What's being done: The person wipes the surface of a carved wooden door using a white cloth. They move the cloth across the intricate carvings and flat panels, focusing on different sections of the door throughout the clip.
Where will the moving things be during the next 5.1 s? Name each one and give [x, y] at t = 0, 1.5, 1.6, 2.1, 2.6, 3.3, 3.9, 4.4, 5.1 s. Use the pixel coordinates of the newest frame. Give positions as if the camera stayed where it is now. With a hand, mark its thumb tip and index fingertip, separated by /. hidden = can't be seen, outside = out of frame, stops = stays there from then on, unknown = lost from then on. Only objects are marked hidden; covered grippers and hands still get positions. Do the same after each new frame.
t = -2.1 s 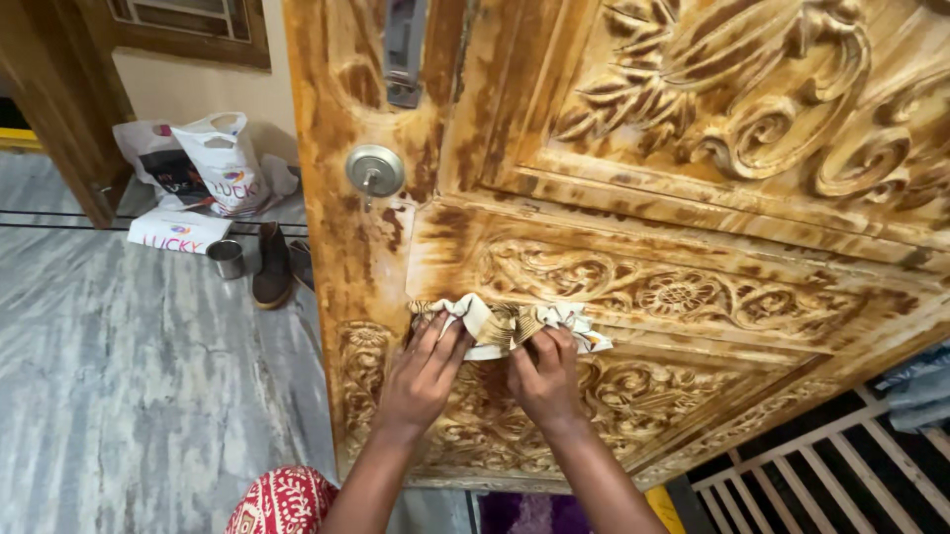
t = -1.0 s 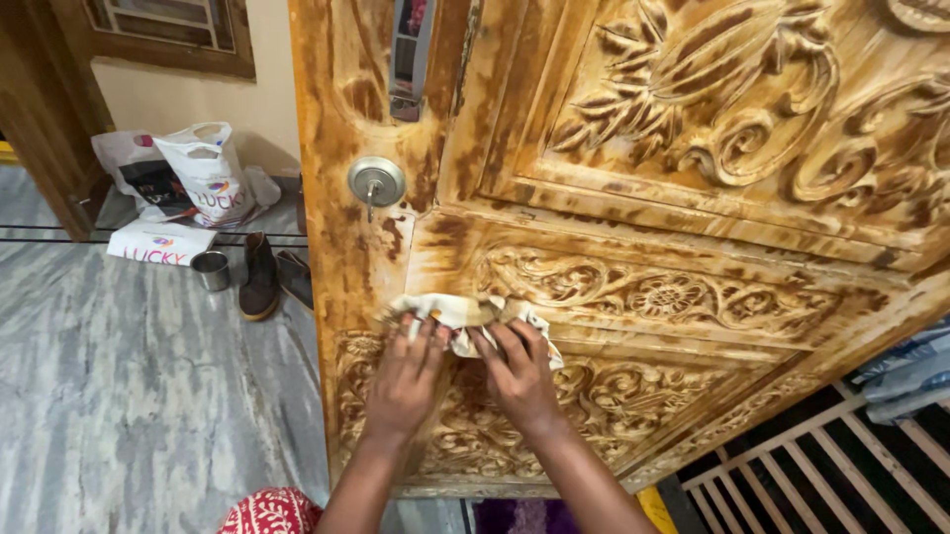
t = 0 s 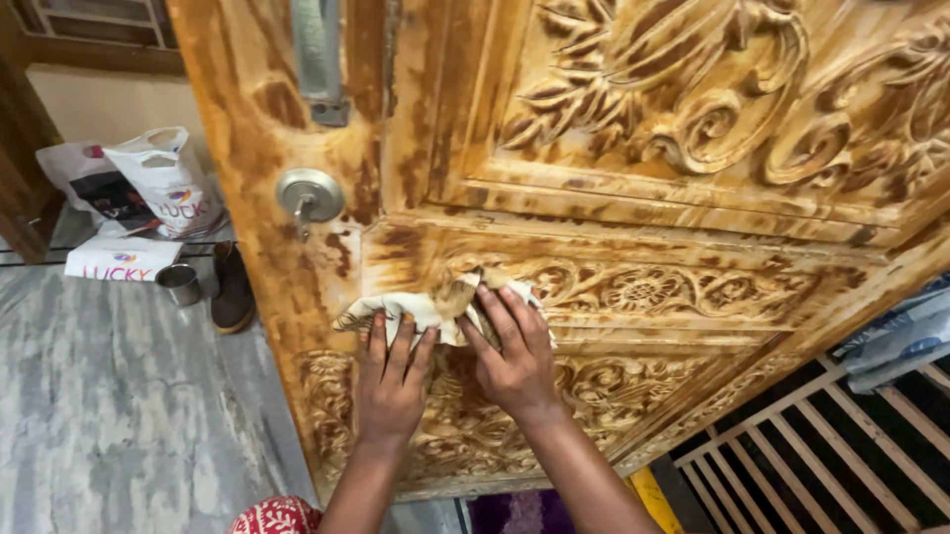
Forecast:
white patterned cloth: [444, 309] [767, 243] [813, 247] [802, 247] [521, 231] [556, 229] [785, 248] [847, 259] [519, 238]
left hand: [415, 359]/[430, 328] [730, 261]/[754, 236] [773, 264]/[801, 238] [768, 310]/[786, 245] [488, 243]/[485, 209] [521, 251]/[517, 211] [765, 263]/[778, 238] [815, 294]/[834, 252] [486, 259]/[486, 217]
right hand: [488, 338]/[467, 318] [791, 252]/[789, 247] [839, 255]/[835, 248] [829, 265]/[828, 252] [559, 240]/[553, 225] [582, 253]/[584, 225] [800, 246]/[800, 249] [870, 281]/[875, 263] [551, 265]/[544, 231]

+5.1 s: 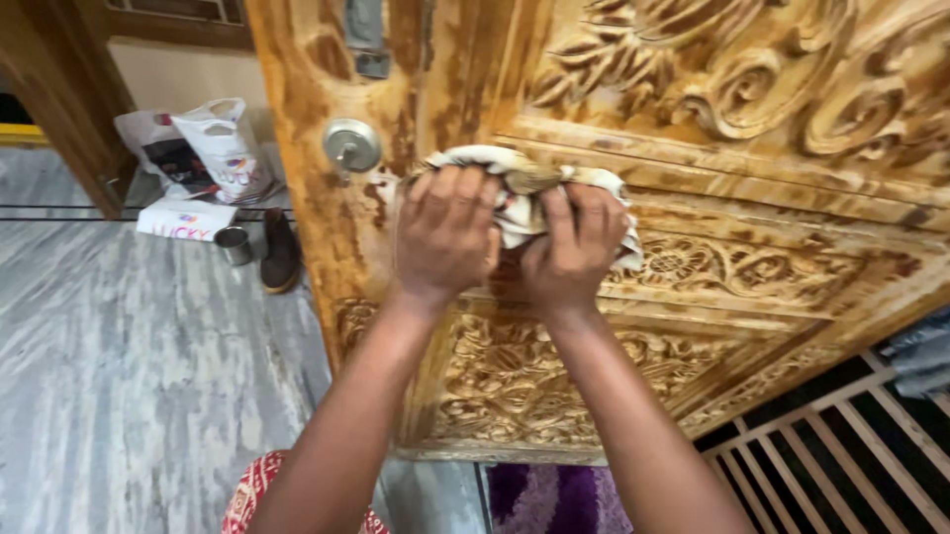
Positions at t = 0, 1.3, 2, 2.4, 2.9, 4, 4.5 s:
white patterned cloth: [522, 196] [908, 238] [717, 219] [496, 196] [583, 215] [883, 266] [518, 244]
left hand: [489, 214]/[490, 172] [872, 276]/[888, 231] [683, 246]/[694, 208] [462, 212]/[465, 173] [551, 234]/[554, 193] [830, 290]/[880, 249] [447, 264]/[485, 211]
right hand: [555, 227]/[548, 190] [915, 253]/[932, 243] [748, 258]/[750, 229] [534, 230]/[522, 195] [617, 238]/[609, 209] [882, 302]/[938, 263] [529, 292]/[546, 229]

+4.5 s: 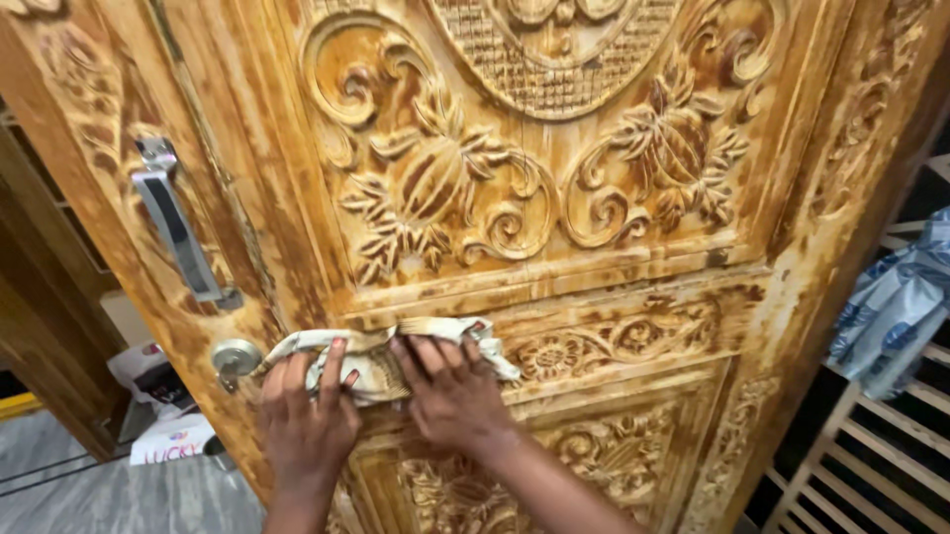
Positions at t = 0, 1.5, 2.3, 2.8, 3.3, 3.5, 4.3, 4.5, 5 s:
white patterned cloth: [383, 357] [481, 326] [536, 320] [677, 310] [683, 302] [673, 306] [636, 329] [621, 281] outside
left hand: [336, 385]/[340, 342] [452, 339]/[461, 314] [512, 334]/[511, 305] [642, 338]/[663, 302] [650, 340]/[670, 298] [639, 353]/[658, 313] [532, 376]/[548, 351] [603, 319]/[623, 288] outside
right hand: [412, 390]/[398, 342] [492, 353]/[504, 308] [562, 329]/[559, 297] [698, 323]/[706, 287] [707, 322]/[715, 283] [697, 323]/[706, 286] [652, 302]/[685, 281] [631, 271]/[661, 257] outside

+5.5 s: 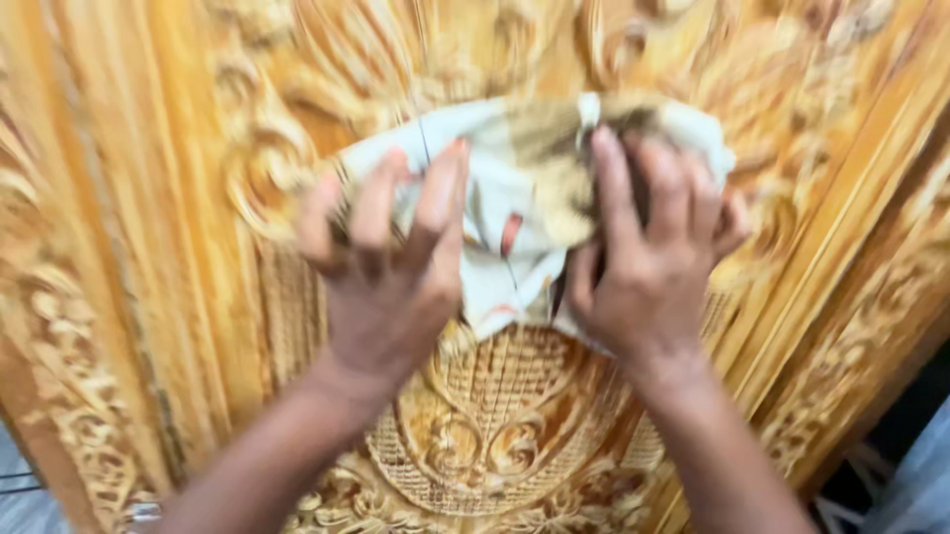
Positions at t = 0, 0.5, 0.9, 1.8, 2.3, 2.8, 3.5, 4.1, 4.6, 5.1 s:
white patterned cloth: [527, 200] [520, 274] [474, 261] [524, 260] [483, 253] [500, 286] [504, 314] [610, 382] [728, 400] [750, 343]
left hand: [466, 188]/[462, 157] [489, 287]/[495, 233] [453, 285]/[450, 232] [501, 281]/[514, 229] [424, 294]/[441, 243] [439, 326]/[467, 273] [445, 352]/[464, 300] [605, 413]/[631, 372] [702, 417]/[737, 377] [740, 385]/[777, 346]
right hand: [603, 227]/[605, 137] [552, 315]/[578, 243] [503, 307]/[498, 240] [551, 298]/[574, 230] [496, 287]/[482, 239] [530, 316]/[508, 270] [529, 338]/[533, 291] [652, 410]/[647, 380] [736, 430]/[735, 387] [772, 391]/[789, 341]

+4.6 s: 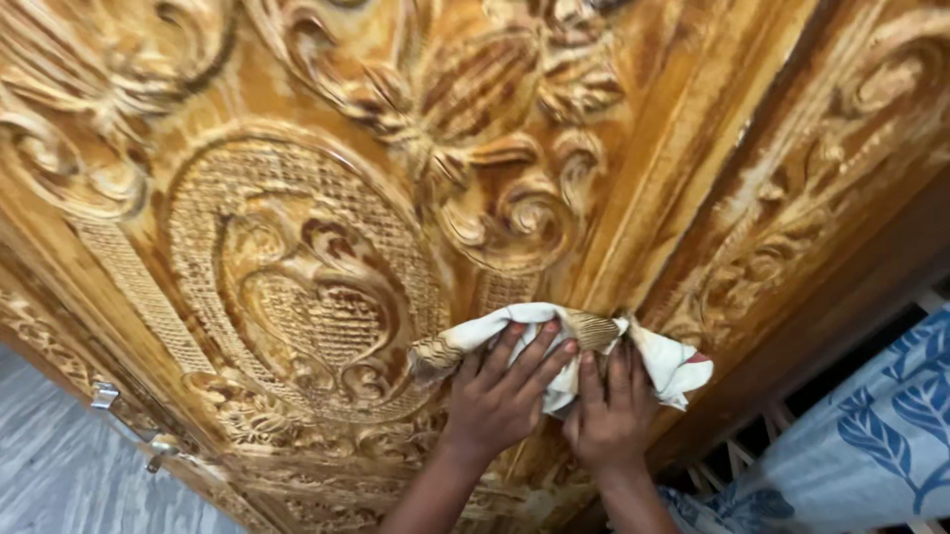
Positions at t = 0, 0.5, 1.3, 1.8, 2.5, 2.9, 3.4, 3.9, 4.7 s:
white patterned cloth: [572, 352] [580, 294] [616, 322] [627, 296] [609, 319] [570, 423] [618, 324] [605, 320] [603, 290]
left hand: [537, 365]/[573, 328] [562, 336]/[593, 299] [598, 365]/[618, 326] [613, 336]/[622, 291] [578, 359]/[601, 322] [568, 449]/[579, 412] [596, 365]/[594, 318] [587, 355]/[588, 311] [590, 341]/[590, 294]
right hand: [582, 382]/[587, 339] [597, 347]/[621, 296] [625, 344]/[652, 304] [645, 322]/[666, 276] [620, 344]/[647, 308] [571, 440]/[586, 407] [628, 351]/[650, 309] [614, 351]/[635, 307] [617, 337]/[634, 295]

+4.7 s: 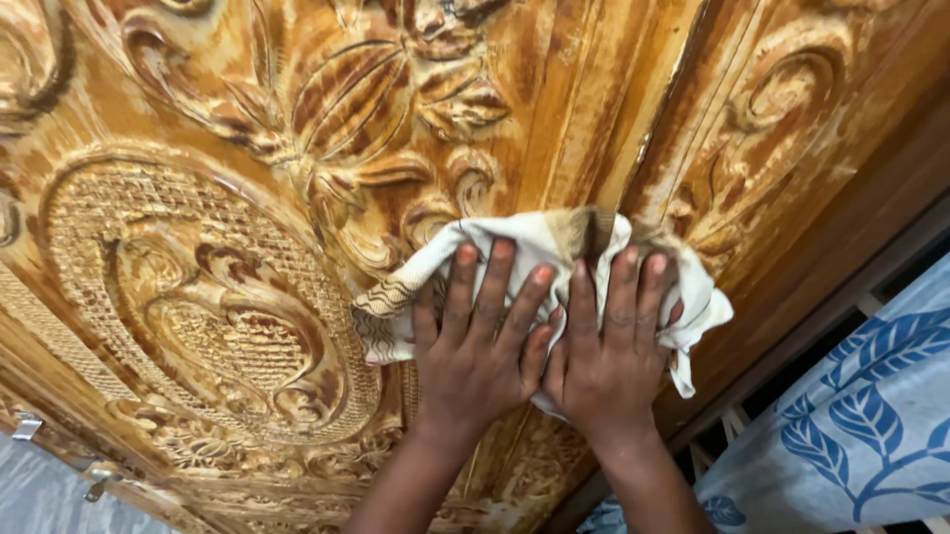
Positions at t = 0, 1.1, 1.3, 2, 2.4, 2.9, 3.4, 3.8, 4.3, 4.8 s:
white patterned cloth: [549, 279] [519, 389] [539, 320] [527, 321] [491, 377] [511, 313] [515, 321] [506, 382] [522, 281] [491, 404]
left hand: [536, 334]/[534, 282] [500, 412]/[507, 377] [505, 369]/[518, 334] [473, 382]/[497, 336] [460, 407]/[480, 366] [470, 366]/[483, 322] [482, 375]/[482, 326] [474, 408]/[478, 367] [473, 355]/[492, 310] [455, 444]/[464, 400]
right hand: [567, 330]/[582, 283] [539, 406]/[539, 369] [555, 342]/[574, 294] [548, 346]/[572, 290] [520, 393]/[531, 347] [549, 332]/[558, 262] [551, 336]/[558, 283] [531, 397]/[542, 353] [559, 293]/[567, 224] [521, 423]/[522, 381]

